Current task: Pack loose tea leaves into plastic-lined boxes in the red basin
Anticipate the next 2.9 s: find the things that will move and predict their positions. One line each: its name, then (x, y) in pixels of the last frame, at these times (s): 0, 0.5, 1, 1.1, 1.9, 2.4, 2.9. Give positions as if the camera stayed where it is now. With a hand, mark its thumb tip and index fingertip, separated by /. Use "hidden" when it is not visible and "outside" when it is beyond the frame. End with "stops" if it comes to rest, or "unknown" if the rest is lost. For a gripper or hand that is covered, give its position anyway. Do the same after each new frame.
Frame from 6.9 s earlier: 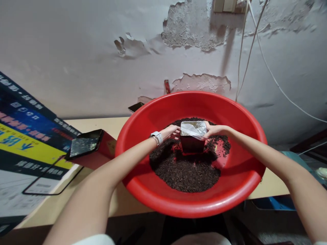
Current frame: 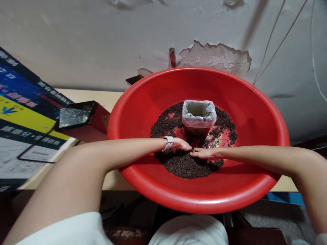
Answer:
loose dark tea leaves: (188, 164) (188, 164) (191, 129) (198, 112) (183, 162) (183, 162) (191, 169)
right hand: (188, 153)/(189, 153) (189, 174)/(184, 166) (195, 135)/(191, 129) (196, 116)/(195, 109) (187, 150)/(188, 145) (180, 170)/(183, 160) (183, 177)/(185, 173)

